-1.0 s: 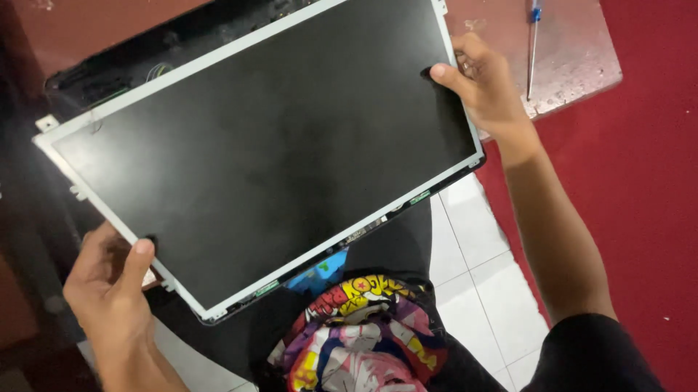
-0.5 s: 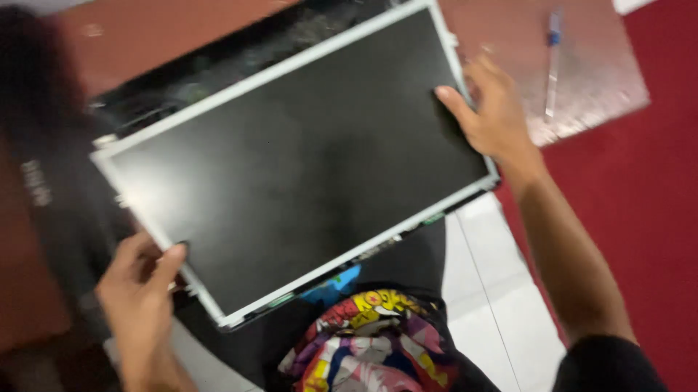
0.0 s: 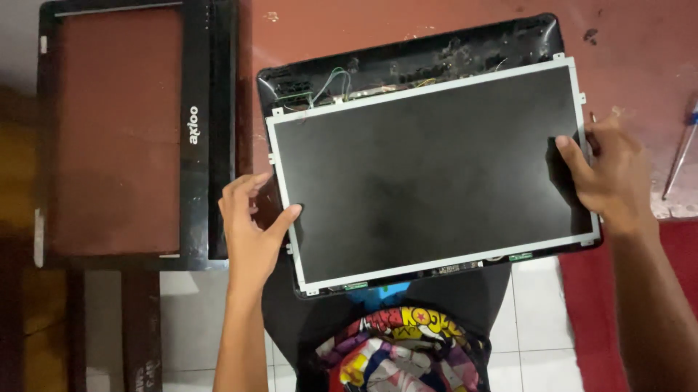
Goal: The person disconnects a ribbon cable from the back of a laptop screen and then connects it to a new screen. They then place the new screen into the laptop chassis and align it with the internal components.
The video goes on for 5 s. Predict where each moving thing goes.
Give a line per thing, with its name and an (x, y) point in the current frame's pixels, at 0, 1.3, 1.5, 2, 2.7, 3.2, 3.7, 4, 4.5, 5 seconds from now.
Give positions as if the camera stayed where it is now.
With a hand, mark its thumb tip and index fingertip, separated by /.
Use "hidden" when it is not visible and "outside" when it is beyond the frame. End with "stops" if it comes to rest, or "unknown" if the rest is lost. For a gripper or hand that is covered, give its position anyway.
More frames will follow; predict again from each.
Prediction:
silver-framed LCD panel: (430, 176) (417, 182) (400, 184) (384, 176) (367, 168) (362, 169) (360, 171) (360, 169) (364, 174) (366, 176)
bunch of thin wires: (334, 84) (334, 84) (334, 84) (319, 93) (332, 99) (344, 99) (346, 99) (342, 98) (348, 96) (349, 95)
left hand: (296, 208)/(268, 176) (286, 196)/(273, 169) (282, 197)/(271, 170) (273, 193)/(262, 170) (274, 191)/(254, 166) (270, 189)/(254, 166) (266, 190)/(253, 165) (266, 190)/(252, 166) (273, 192)/(252, 167) (274, 193)/(252, 168)
right hand: (561, 139)/(583, 148) (556, 132)/(585, 147) (586, 110)/(605, 140) (315, 120)/(293, 116) (313, 102)/(313, 97) (343, 93)/(326, 99) (354, 97)/(328, 94) (350, 99)/(325, 96) (355, 87)/(337, 90) (358, 86)/(340, 95)

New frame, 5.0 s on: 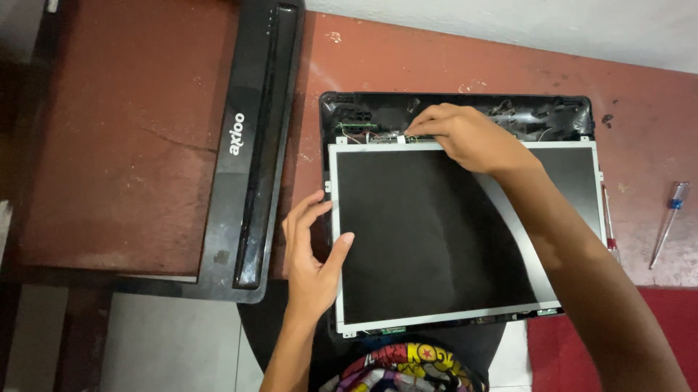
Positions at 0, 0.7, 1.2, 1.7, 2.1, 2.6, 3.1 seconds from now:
silver-framed LCD panel: (465, 234) (464, 235) (468, 238) (473, 237) (482, 234) (468, 225) hidden
bunch of thin wires: (404, 133) (402, 127) (410, 123) stops
red-handled screwdriver: (610, 229) (610, 229) (610, 229) (610, 229) (610, 229) (610, 229) (646, 222)
right hand: (433, 132)/(411, 137) (433, 128)/(413, 130) (443, 131)/(418, 113) (459, 279)/(457, 240) (450, 307)/(476, 234) (657, 256)/(671, 246) (633, 241)/(648, 238)

